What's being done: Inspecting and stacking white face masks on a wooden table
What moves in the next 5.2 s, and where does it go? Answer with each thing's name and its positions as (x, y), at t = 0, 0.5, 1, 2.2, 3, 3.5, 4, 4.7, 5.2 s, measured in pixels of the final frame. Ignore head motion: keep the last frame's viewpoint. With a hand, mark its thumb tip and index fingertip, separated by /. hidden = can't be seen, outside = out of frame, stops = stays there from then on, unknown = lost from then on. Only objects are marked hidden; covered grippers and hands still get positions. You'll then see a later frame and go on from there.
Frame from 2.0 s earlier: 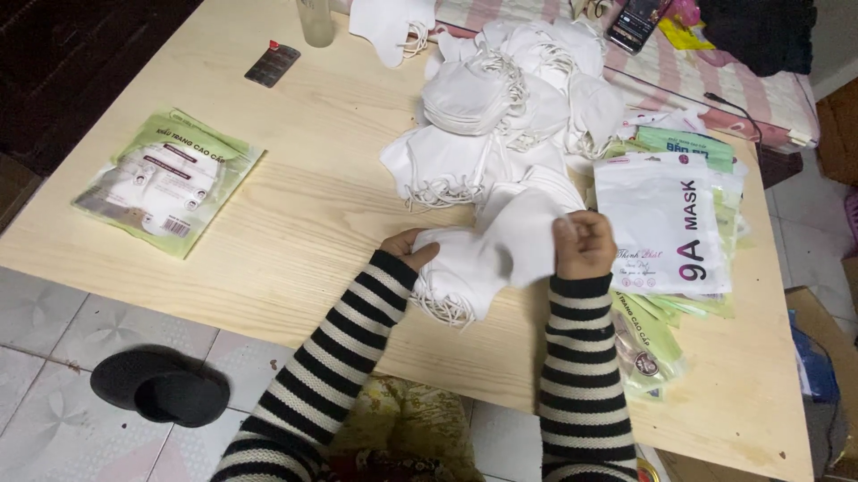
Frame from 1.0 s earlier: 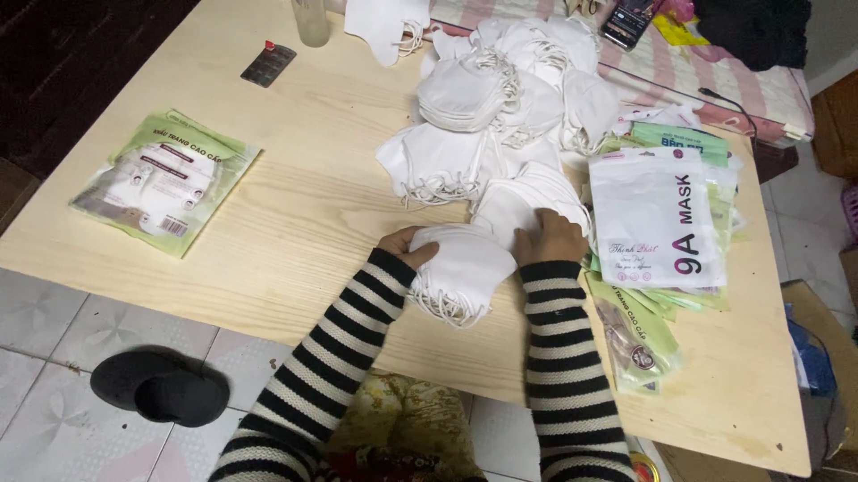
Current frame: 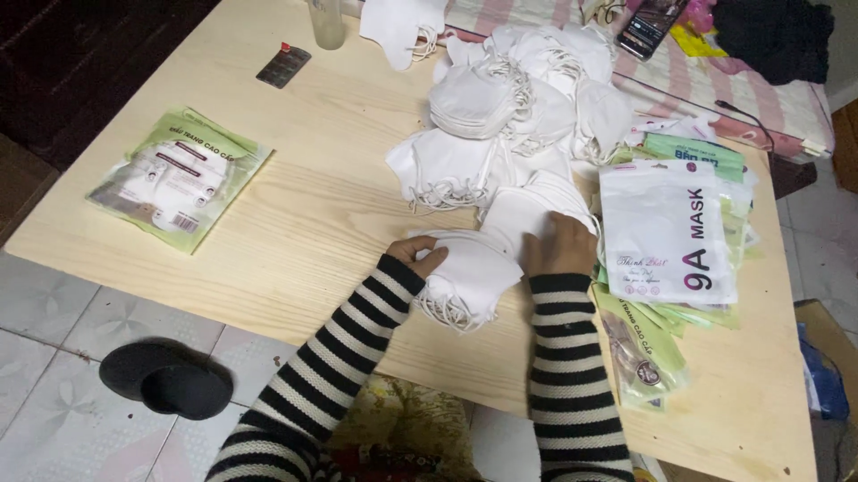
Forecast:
stack of white face masks: (466, 274) (468, 269) (441, 276) stops
stack of white face masks: hidden hidden hidden hidden (454, 291) (444, 296) (421, 291) (415, 289) (411, 301)
white face mask: (528, 218) (529, 227) (467, 274) (443, 256) hidden hidden hidden hidden hidden
white face mask: hidden hidden (526, 218) (531, 220) (460, 288) hidden hidden hidden hidden
white face mask: hidden hidden hidden hidden (523, 227) (523, 227) (513, 229) (462, 293) (441, 307)
left hand: (445, 250)/(443, 248) (441, 242)/(445, 238) (441, 241)/(445, 238) (395, 229)/(405, 223) (419, 263)/(428, 249) (411, 271)/(421, 258) (381, 266)/(392, 252) (382, 262)/(394, 248) (391, 266)/(400, 256)
right hand: (531, 235)/(552, 213) (565, 225)/(575, 225) (498, 255)/(504, 250) (535, 246)/(555, 234) (487, 280)/(501, 276) (493, 268)/(507, 264) (544, 230)/(549, 231) (491, 264)/(494, 252) (461, 275)/(469, 267)

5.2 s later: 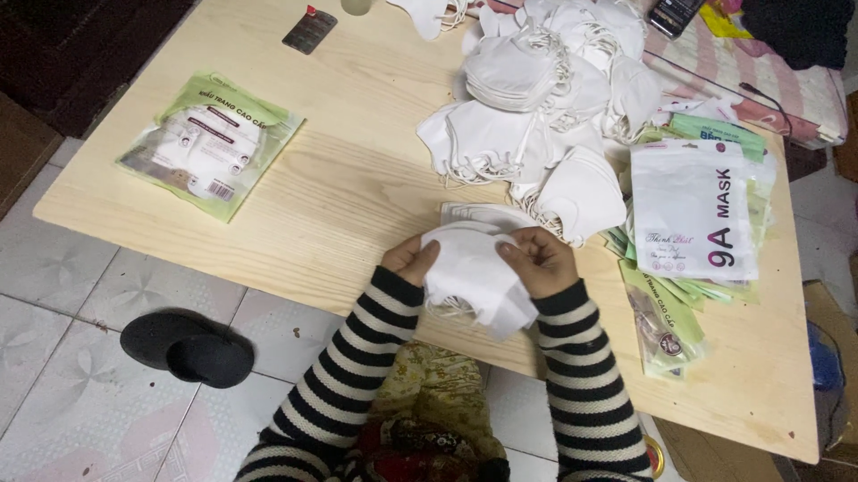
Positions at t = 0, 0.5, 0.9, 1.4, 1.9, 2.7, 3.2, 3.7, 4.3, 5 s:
stack of white face masks: (483, 220) (483, 220) (483, 220) (483, 220) (483, 220) (490, 246) (487, 245) (560, 205) (566, 192) (566, 192)
stack of white face masks: (459, 270) (425, 241) (445, 255) (456, 267) (467, 261) (394, 240) (399, 244) (478, 260) (484, 250) (483, 262)
white face mask: (488, 277) (564, 256) (573, 257) (472, 259) (471, 257) hidden hidden hidden hidden hidden
white face mask: hidden hidden hidden hidden hidden hidden hidden hidden (578, 206) (490, 253)
left hand: (442, 236)/(446, 227) (385, 220)/(388, 212) (415, 230)/(419, 221) (435, 244)/(444, 232) (437, 248)/(447, 232) (355, 216)/(369, 214) (369, 216)/(371, 214) (455, 215)/(453, 212) (457, 216)/(464, 218) (473, 223)/(482, 221)
right hand: (504, 247)/(511, 240) (577, 241)/(585, 233) (558, 242)/(563, 246) (480, 290)/(475, 288) (469, 279)/(461, 279) (507, 244)/(527, 218) (486, 250)/(507, 213) (572, 215)/(602, 183) (591, 201)/(604, 202) (493, 238)/(502, 231)

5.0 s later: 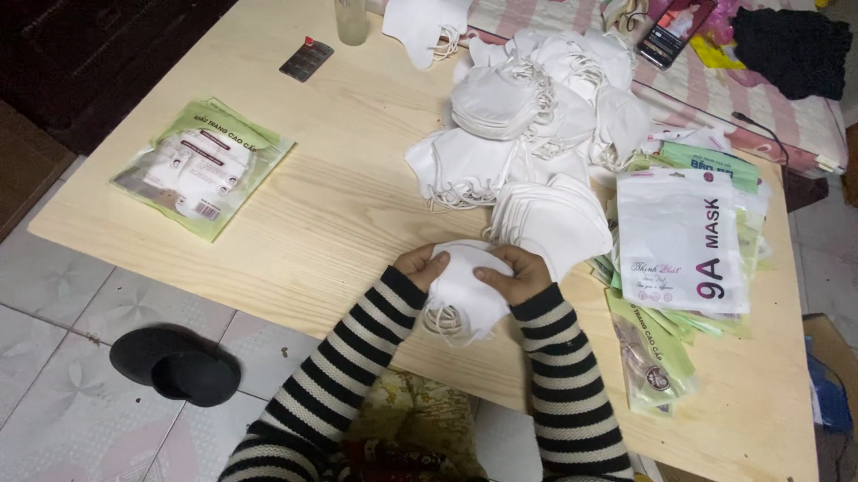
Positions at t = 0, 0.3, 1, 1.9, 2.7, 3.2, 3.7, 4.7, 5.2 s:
white face mask: hidden (554, 220) (552, 227) (468, 278) hidden hidden hidden hidden hidden
white face mask: hidden hidden hidden (551, 226) (550, 226) (550, 226) (547, 234) (468, 275) hidden
left hand: (452, 251)/(463, 249) (448, 256)/(455, 248) (443, 249)/(448, 243) (437, 244)/(446, 238) stops
right hand: (473, 266)/(482, 259) (516, 240)/(521, 234) (549, 248)/(581, 224) (474, 275)/(482, 251) (550, 244)/(580, 224) (555, 242)/(581, 226) (568, 229)/(576, 231) (487, 256)/(492, 245) (541, 248)/(583, 212)

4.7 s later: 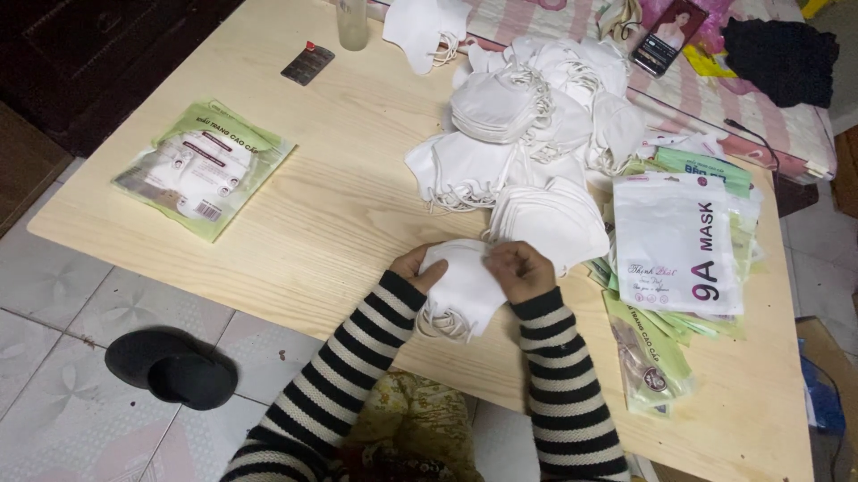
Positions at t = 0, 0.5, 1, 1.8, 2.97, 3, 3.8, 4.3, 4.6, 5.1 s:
white face mask: (552, 228) (549, 231) (548, 232) (541, 236) (487, 279) (480, 279) hidden hidden hidden hidden
white face mask: hidden hidden hidden hidden (549, 226) (549, 226) (547, 232) (543, 235) (538, 238) (534, 263)
left hand: (444, 257)/(448, 244) (441, 254)/(443, 241) (439, 254)/(441, 239) (438, 255)/(441, 242) (437, 249)/(442, 240) (437, 249)/(442, 240) (434, 251)/(438, 242) (436, 254)/(443, 242) (439, 262)/(452, 261) (448, 267)/(455, 247)
right hand: (487, 260)/(492, 249) (540, 252)/(582, 217) (544, 253)/(576, 227) (556, 242)/(567, 230) (512, 249)/(516, 245) (506, 253)/(511, 246) (545, 249)/(575, 223) (553, 248)/(572, 233) (560, 242)/(567, 238) (569, 240)/(578, 235)

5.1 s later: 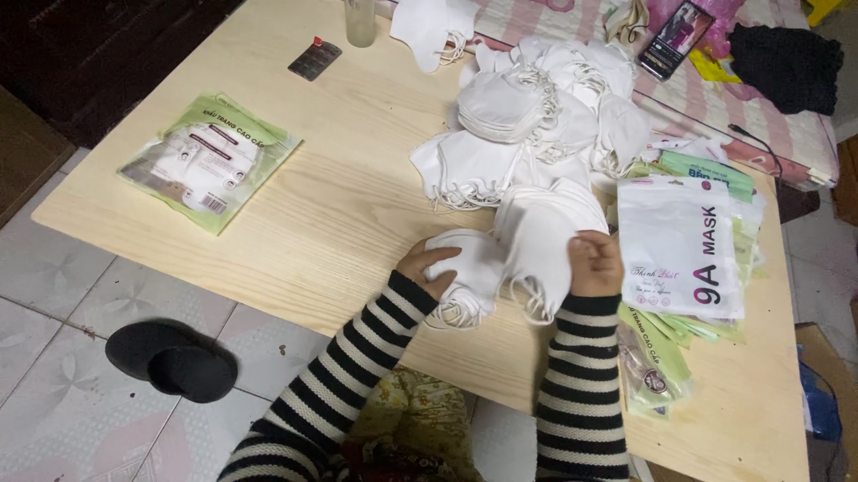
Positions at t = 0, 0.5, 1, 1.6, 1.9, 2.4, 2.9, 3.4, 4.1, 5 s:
white face mask: (539, 261) (475, 282) (469, 279) (474, 276) (510, 277) (474, 283) hidden hidden hidden hidden
white face mask: hidden hidden hidden hidden hidden (550, 225) (540, 234) (484, 275) hidden hidden
white face mask: hidden hidden hidden hidden hidden hidden hidden (554, 227) (549, 224) (511, 270)
left hand: (453, 264)/(460, 244) (445, 247)/(448, 244) (439, 251)/(445, 256) (437, 249)/(442, 258) (436, 250)/(442, 261) (449, 260)/(449, 260) (448, 260)/(459, 252) (449, 248)/(449, 246) (446, 254)/(445, 252) (444, 246)/(446, 248)
right hand: (574, 239)/(583, 235) (503, 254)/(506, 246) (483, 271)/(494, 247) (505, 253)/(514, 251) (533, 257)/(541, 250) (543, 241)/(548, 236) (558, 238)/(569, 237) (506, 261)/(509, 256) (543, 237)/(597, 203) (528, 252)/(539, 240)

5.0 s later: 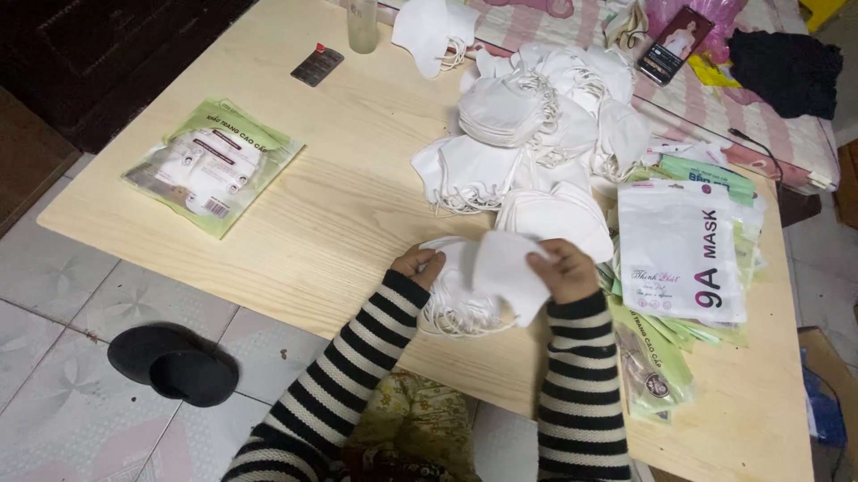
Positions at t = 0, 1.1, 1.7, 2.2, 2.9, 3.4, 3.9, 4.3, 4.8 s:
stack of white face masks: (459, 285) (470, 285) (463, 284) (470, 283) (469, 281) (459, 284) (472, 282) (496, 257) (488, 248)
white face mask: (511, 272) (476, 277) hidden hidden hidden hidden hidden hidden hidden
white face mask: (555, 221) (546, 224) (521, 263) (477, 275) hidden hidden hidden hidden hidden
white face mask: hidden hidden hidden (553, 221) (540, 230) (497, 273) (479, 278) hidden hidden
white face mask: hidden hidden hidden hidden hidden (552, 222) (545, 227) (556, 223) (583, 234)
left hand: (444, 249)/(447, 250) (446, 255)/(449, 258) (443, 253)/(447, 257) (449, 252)/(447, 254) (441, 260)/(453, 245) (446, 246)/(448, 249) (446, 253)/(449, 249) (473, 229)/(475, 223) (457, 214)/(468, 208)
right hand: (528, 253)/(539, 242) (538, 241)/(586, 206) (525, 263)/(540, 248) (524, 237)/(532, 232) (564, 226)/(569, 227) (517, 254)/(527, 243) (544, 239)/(580, 210) (552, 243)/(581, 223) (619, 236)/(627, 244)

